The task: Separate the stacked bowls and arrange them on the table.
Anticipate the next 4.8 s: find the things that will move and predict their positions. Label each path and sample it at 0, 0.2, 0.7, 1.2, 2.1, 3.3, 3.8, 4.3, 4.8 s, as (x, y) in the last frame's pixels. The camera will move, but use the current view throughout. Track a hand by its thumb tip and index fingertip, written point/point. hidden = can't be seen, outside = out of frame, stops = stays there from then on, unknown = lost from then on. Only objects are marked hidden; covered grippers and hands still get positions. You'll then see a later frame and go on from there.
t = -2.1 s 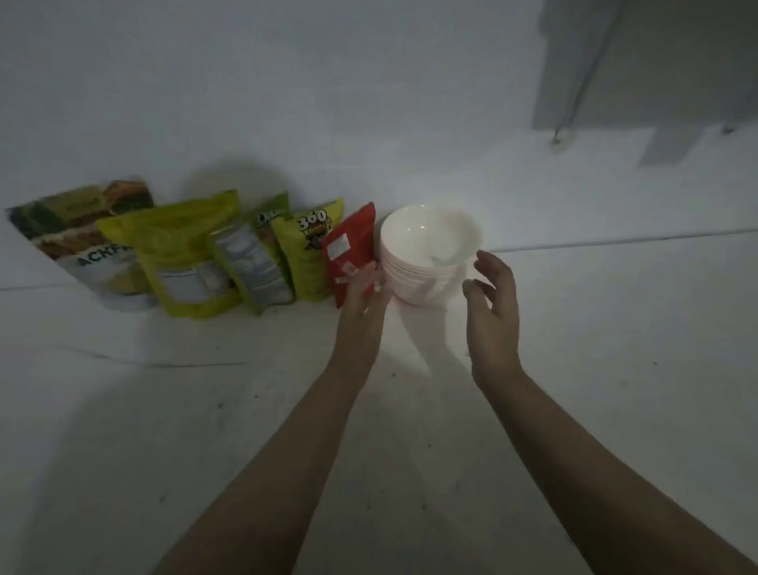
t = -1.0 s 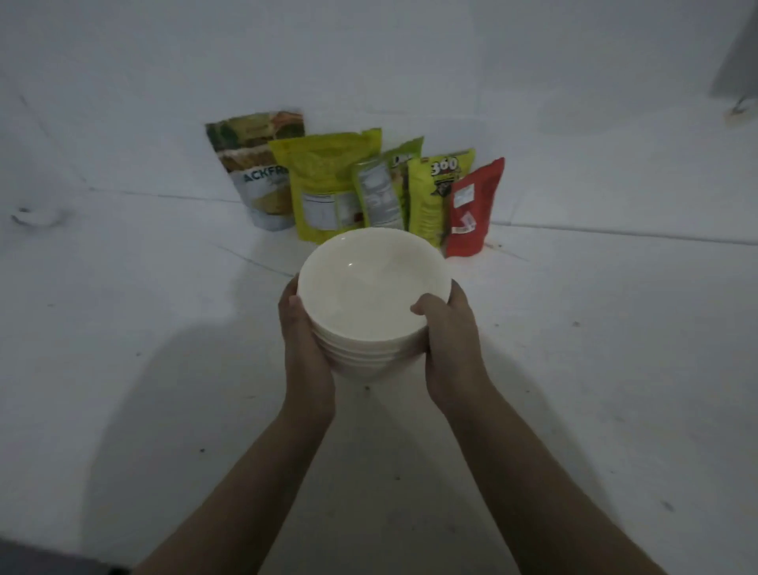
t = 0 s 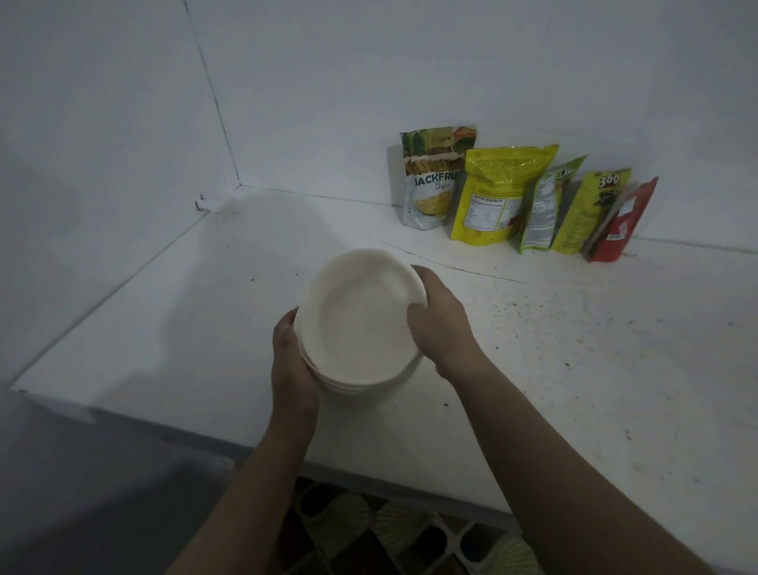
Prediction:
small white bowl: (361, 315) (363, 304) (435, 274) (602, 313) (754, 314) stops
small white bowl: hidden hidden hidden hidden (647, 334) (640, 292) (621, 292) stops
small white bowl: hidden hidden hidden hidden hidden (547, 335) (564, 352) (529, 269) (482, 250)
small white bowl: hidden hidden hidden hidden hidden hidden hidden (485, 259) (356, 237)
left hand: (286, 322)/(304, 305) (289, 313)/(306, 296) (359, 267)/(371, 237) (572, 296)/(580, 293) (633, 316)/(608, 309) (514, 323)/(513, 316) (518, 334)/(532, 326) (480, 238)/(472, 236) (311, 224)/(312, 229)
right hand: (419, 311)/(401, 270) (417, 286)/(395, 244) (479, 291)/(496, 258) (684, 309)/(689, 279) outside (681, 317)/(682, 306) (690, 326)/(679, 323) (605, 264)/(596, 223) (495, 283)/(505, 270)

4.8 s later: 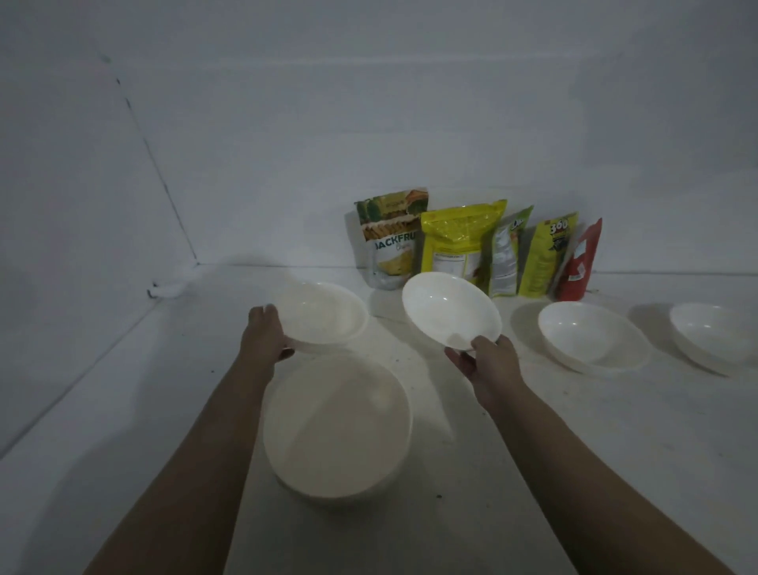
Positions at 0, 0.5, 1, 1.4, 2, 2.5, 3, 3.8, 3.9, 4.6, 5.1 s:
small white bowl: (451, 311) (439, 329) stops
large white bowl: (338, 424) (338, 424) (344, 428) (405, 403) (457, 439) (482, 394) (525, 404) (658, 411) (659, 400) (716, 382) (681, 415)
large white bowl: hidden hidden hidden (375, 423) (440, 439) (444, 391) (468, 403) (637, 423) (649, 417) (557, 406) (542, 407)
large white bowl: hidden hidden hidden (353, 438) (409, 441) (383, 412) (372, 407) stops
left hand: (270, 307)/(273, 310) (290, 331)/(288, 338) (301, 389)/(302, 381) (336, 369)/(353, 350) (437, 374)/(435, 343) (361, 363)/(374, 346) (324, 395)/(336, 365) (686, 453)/(644, 353) (724, 469)/(659, 358) (528, 392)/(505, 392) (503, 397)/(495, 395)
right hand: (470, 345)/(477, 327) (453, 349)/(468, 343) (396, 357)/(368, 359) (446, 385)/(438, 376) (442, 366)/(430, 391) (482, 352)/(475, 385) (494, 392)/(472, 400) (708, 394)/(652, 408) (720, 398)/(665, 412) outside (718, 449)/(731, 479)

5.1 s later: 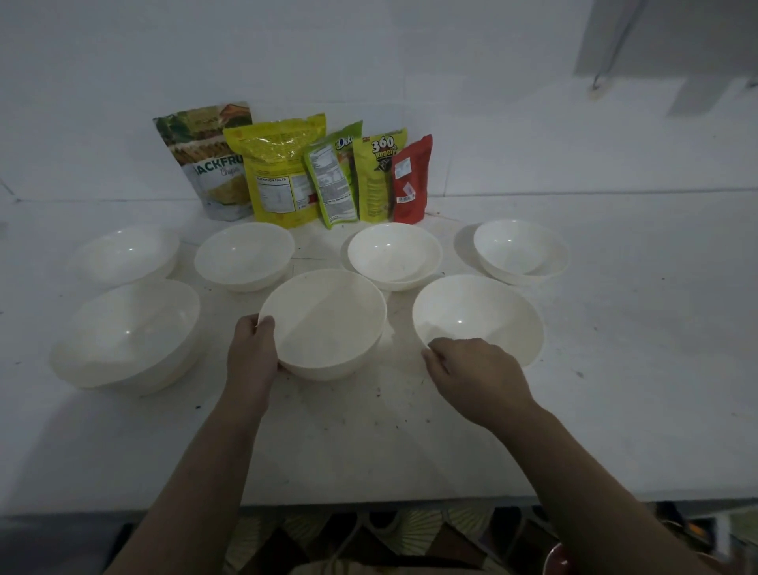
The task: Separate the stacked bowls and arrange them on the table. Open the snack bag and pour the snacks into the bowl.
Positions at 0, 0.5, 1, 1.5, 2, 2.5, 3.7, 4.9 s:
large white bowl: (478, 322) (489, 336) stops
large white bowl: (323, 322) (307, 324) stops
jackfruit chips bag: (206, 161) (206, 161) (206, 161) (206, 159) (16, 107) outside outside outside
left hand: (266, 314)/(268, 314) (218, 266)/(233, 263) (145, 150)/(147, 153) (165, 123)/(182, 130) outside outside outside outside
right hand: (425, 343)/(439, 367) (312, 280)/(308, 285) (169, 124)/(179, 136) (233, 120)/(231, 105) (61, 54)/(61, 53) outside outside outside

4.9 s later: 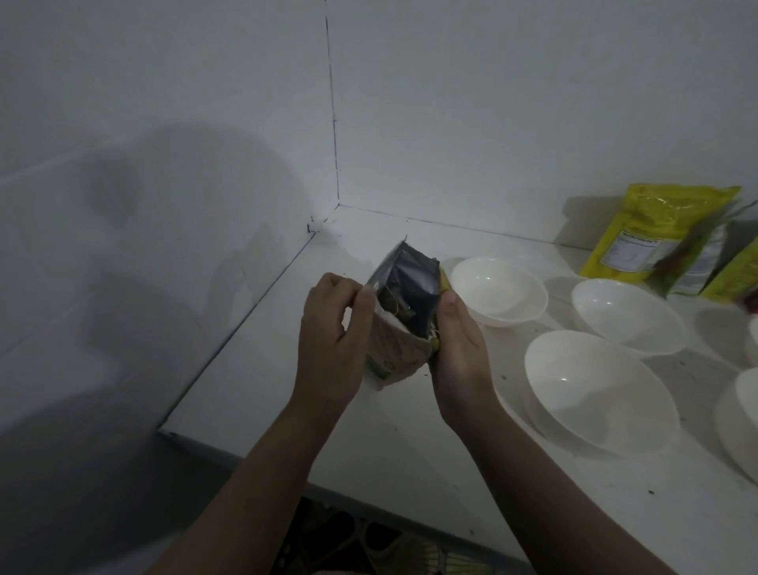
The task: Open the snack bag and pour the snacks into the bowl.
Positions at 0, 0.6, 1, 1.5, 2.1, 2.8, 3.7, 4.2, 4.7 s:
jackfruit chips bag: (403, 314) (401, 312) (400, 300) (430, 261) (452, 221) (449, 225) (460, 210) stops
left hand: (365, 285)/(372, 309) (347, 314)/(372, 312) (345, 298)/(364, 300) (356, 235)/(381, 246) (381, 184)/(394, 202) (377, 196)/(393, 211) (401, 160)/(410, 181) (398, 162)/(407, 183) (394, 160)/(403, 182)
right hand: (446, 288)/(424, 269) (449, 292)/(419, 272) (455, 286)/(421, 271) (502, 275)/(486, 267) (514, 200)/(506, 203) (491, 245)/(495, 261) (529, 216)/(522, 220) (528, 217)/(520, 219) (523, 217)/(516, 218)

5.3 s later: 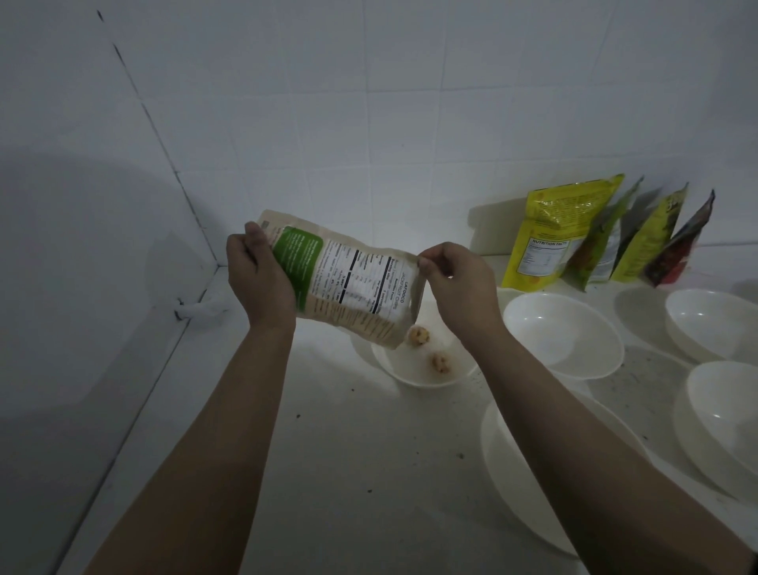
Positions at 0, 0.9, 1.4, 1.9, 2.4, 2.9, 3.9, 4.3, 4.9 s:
jackfruit chips bag: (342, 280) (328, 281) (406, 278) (520, 267) (527, 271) (519, 272) (563, 285) (581, 268) (612, 271)
left hand: (249, 227)/(268, 251) (228, 235)/(251, 261) (309, 235)/(330, 259) (447, 219)/(457, 234) (461, 217)/(468, 230) (457, 213)/(465, 228) (540, 205)/(522, 213) (550, 231)/(502, 232) (570, 215)/(576, 210)
right hand: (427, 258)/(419, 262) (413, 247)/(402, 250) (498, 236)/(485, 232) (600, 246)/(592, 253) (599, 259)/(596, 267) (595, 262)/(589, 269) (555, 208)/(545, 220) (638, 203)/(619, 211) (686, 212)/(653, 213)

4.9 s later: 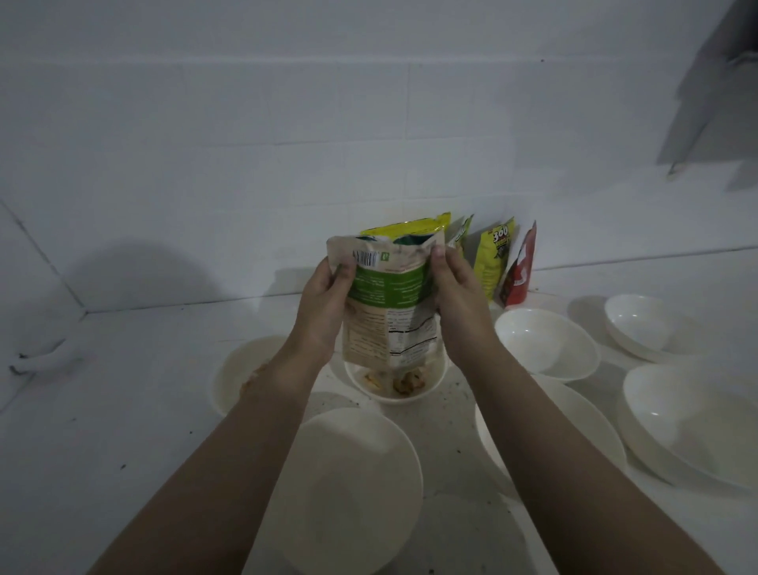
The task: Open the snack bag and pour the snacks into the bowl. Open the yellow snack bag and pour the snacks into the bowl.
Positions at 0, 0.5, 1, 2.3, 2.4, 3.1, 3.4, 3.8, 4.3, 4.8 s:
jackfruit chips bag: (388, 303) (388, 301) (389, 295) outside outside outside outside outside hidden hidden
left hand: (350, 255)/(363, 250) (368, 304)/(367, 292) (356, 321)/(356, 301) outside outside outside outside outside outside (401, 307)/(411, 303)
right hand: (433, 250)/(415, 251) (443, 235)/(428, 244) (442, 235)/(427, 246) outside outside outside outside outside outside (495, 283)/(481, 295)

